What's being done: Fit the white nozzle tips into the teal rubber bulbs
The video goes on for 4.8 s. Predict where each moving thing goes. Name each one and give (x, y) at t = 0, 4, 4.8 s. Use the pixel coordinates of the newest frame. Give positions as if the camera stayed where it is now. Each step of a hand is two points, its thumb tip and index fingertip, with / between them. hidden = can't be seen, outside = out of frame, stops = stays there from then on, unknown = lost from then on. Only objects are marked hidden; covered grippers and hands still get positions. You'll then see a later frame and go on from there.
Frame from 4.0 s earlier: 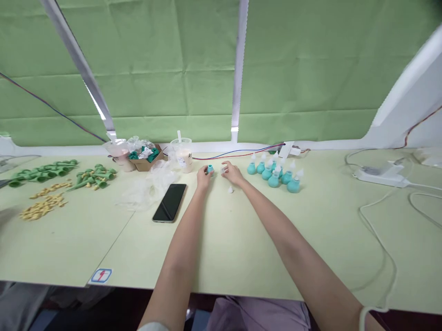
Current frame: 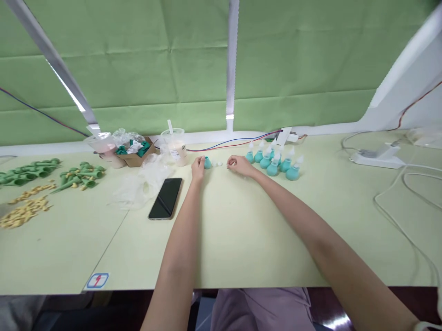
translucent white pointed cap: (229, 165) (219, 162) (219, 162)
left hand: (203, 156)/(205, 158) (199, 156)/(205, 159) (232, 176)/(230, 171)
right hand: (228, 166)/(227, 166) (248, 146)/(247, 142) (238, 172)/(235, 170)

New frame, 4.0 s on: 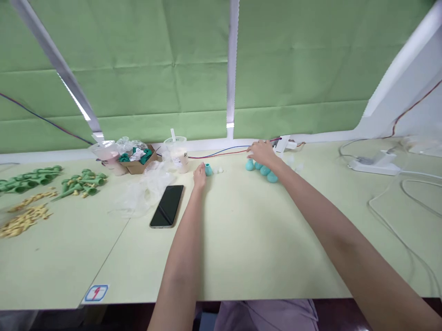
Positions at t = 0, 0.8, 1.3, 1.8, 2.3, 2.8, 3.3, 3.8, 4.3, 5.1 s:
teal rubber bulb: hidden (231, 181) (202, 175) (209, 177) stops
translucent white pointed cap: hidden (241, 179) (251, 174) (246, 177) (240, 180) (238, 182) (236, 183) (236, 183) (236, 184) (229, 182)
left hand: (202, 163)/(208, 166) (235, 184)/(232, 178) (210, 171)/(207, 169) (210, 173)/(205, 170) (236, 184)/(234, 176) (236, 184)/(236, 179) (234, 184)/(234, 179) (236, 184)/(234, 179) (235, 185)/(234, 180) (227, 183)/(231, 176)
right hand: (250, 154)/(248, 150) (240, 179)/(238, 177) (250, 175)/(248, 169) (245, 178)/(245, 176) (241, 182)/(243, 180) (238, 183)/(238, 180) (240, 182)/(238, 182) (241, 181)/(238, 178) (240, 183)/(238, 181) (241, 176)/(239, 176)

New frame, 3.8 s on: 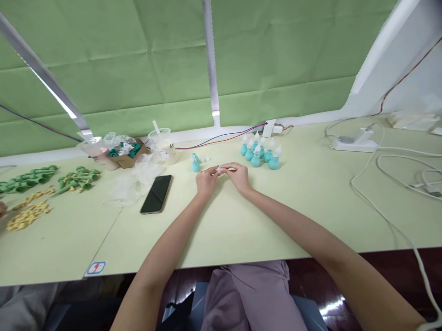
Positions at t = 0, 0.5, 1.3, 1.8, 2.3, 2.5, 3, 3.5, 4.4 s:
translucent white pointed cap: (219, 170) (219, 171) (213, 169) (213, 169) (214, 170) (213, 169) (208, 166) hidden hidden
left hand: (219, 171)/(218, 166) (218, 172)/(218, 168) (212, 171)/(215, 164) (212, 172)/(212, 171) (212, 171)/(212, 171) (212, 170)/(211, 170) (207, 166)/(206, 164) (196, 165)/(188, 162) (204, 165)/(202, 161)
right hand: (221, 168)/(219, 165) (221, 169)/(219, 168) (225, 163)/(223, 163) (214, 160)/(213, 159) (214, 161)/(212, 158) (215, 156)/(210, 154) (210, 167)/(205, 162) (208, 161)/(208, 162) (208, 162)/(206, 160)

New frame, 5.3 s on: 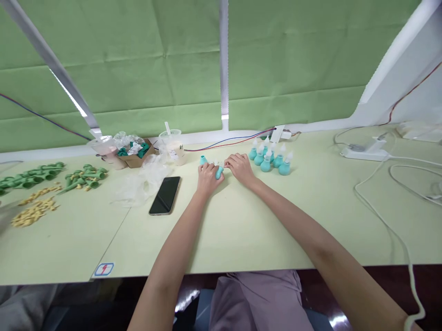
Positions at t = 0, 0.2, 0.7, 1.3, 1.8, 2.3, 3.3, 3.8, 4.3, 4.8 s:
teal rubber bulb: (219, 172) (219, 173) (221, 175) (221, 176) (208, 166) (208, 166) (213, 168) (212, 166) (210, 162) (198, 165)
small white nozzle tip: (224, 166) (224, 167) (226, 169) (226, 171) (211, 161) (211, 161) (218, 164) (216, 160) (216, 160) (212, 164)
left hand: (221, 173)/(220, 171) (222, 174)/(220, 172) (223, 176)/(222, 175) (223, 177)/(221, 177) (211, 166)/(209, 163) (211, 166)/(209, 163) (216, 170)/(215, 164) (214, 167)/(212, 170) (211, 165)/(211, 168) (200, 165)/(198, 163)
right hand: (224, 165)/(225, 166) (225, 166)/(225, 167) (230, 168)/(228, 170) (231, 164)/(228, 167) (231, 162)/(229, 164) (226, 163)/(225, 163) (218, 165)/(217, 162) (216, 162)/(214, 159) (219, 154)/(217, 152) (212, 166)/(212, 160)

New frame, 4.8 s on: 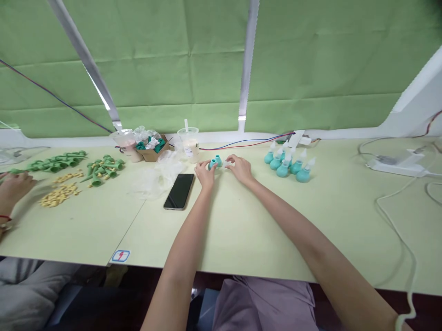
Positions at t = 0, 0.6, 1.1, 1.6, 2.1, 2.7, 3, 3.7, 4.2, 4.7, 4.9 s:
teal rubber bulb: (282, 171) (282, 171) (282, 171) (282, 171) (249, 170) (240, 176) (222, 168) (213, 169) (213, 169) (216, 174) (216, 174)
translucent white pointed cap: (286, 161) (286, 161) (286, 161) (286, 159) (259, 162) (253, 173) (271, 165) (263, 169) (260, 170) (247, 174) (246, 174)
left hand: (215, 163)/(212, 161) (217, 166)/(212, 161) (217, 167)/(212, 164) (218, 168)/(211, 160) (242, 171)/(239, 161) (242, 176)/(238, 176) (226, 167)/(221, 166) (216, 169)/(212, 168) (218, 167)/(208, 158) (245, 177)/(246, 171) (244, 176)/(245, 171)
right hand: (227, 166)/(226, 160) (226, 164)/(223, 159) (238, 157)/(236, 152) (286, 153)/(288, 152) (258, 160)/(256, 159) (255, 166)/(253, 166) (269, 162)/(270, 162) (262, 168)/(260, 167) (259, 170)/(258, 168) (249, 175)/(249, 173) (249, 175)/(248, 174)

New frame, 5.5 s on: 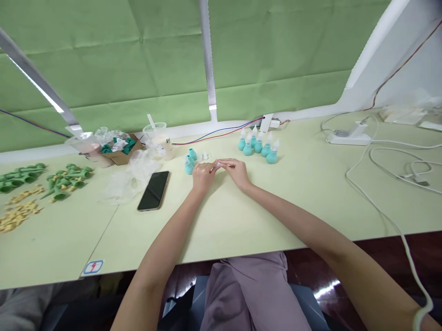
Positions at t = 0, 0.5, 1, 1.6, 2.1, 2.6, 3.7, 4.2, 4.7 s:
left hand: (218, 165)/(217, 163) (219, 166)/(218, 165) (219, 167)/(219, 165) (217, 168)/(220, 166) (219, 171)/(224, 168) (217, 167)/(220, 166) (204, 161)/(205, 160) (202, 160)/(203, 162) (201, 162)/(202, 163)
right hand: (220, 164)/(217, 162) (222, 163)/(221, 163) (221, 164)/(221, 163) (221, 167)/(221, 167) (224, 168)/(222, 167) (220, 165)/(221, 165) (218, 158)/(214, 157) (212, 156)/(207, 158) (213, 156)/(207, 156)

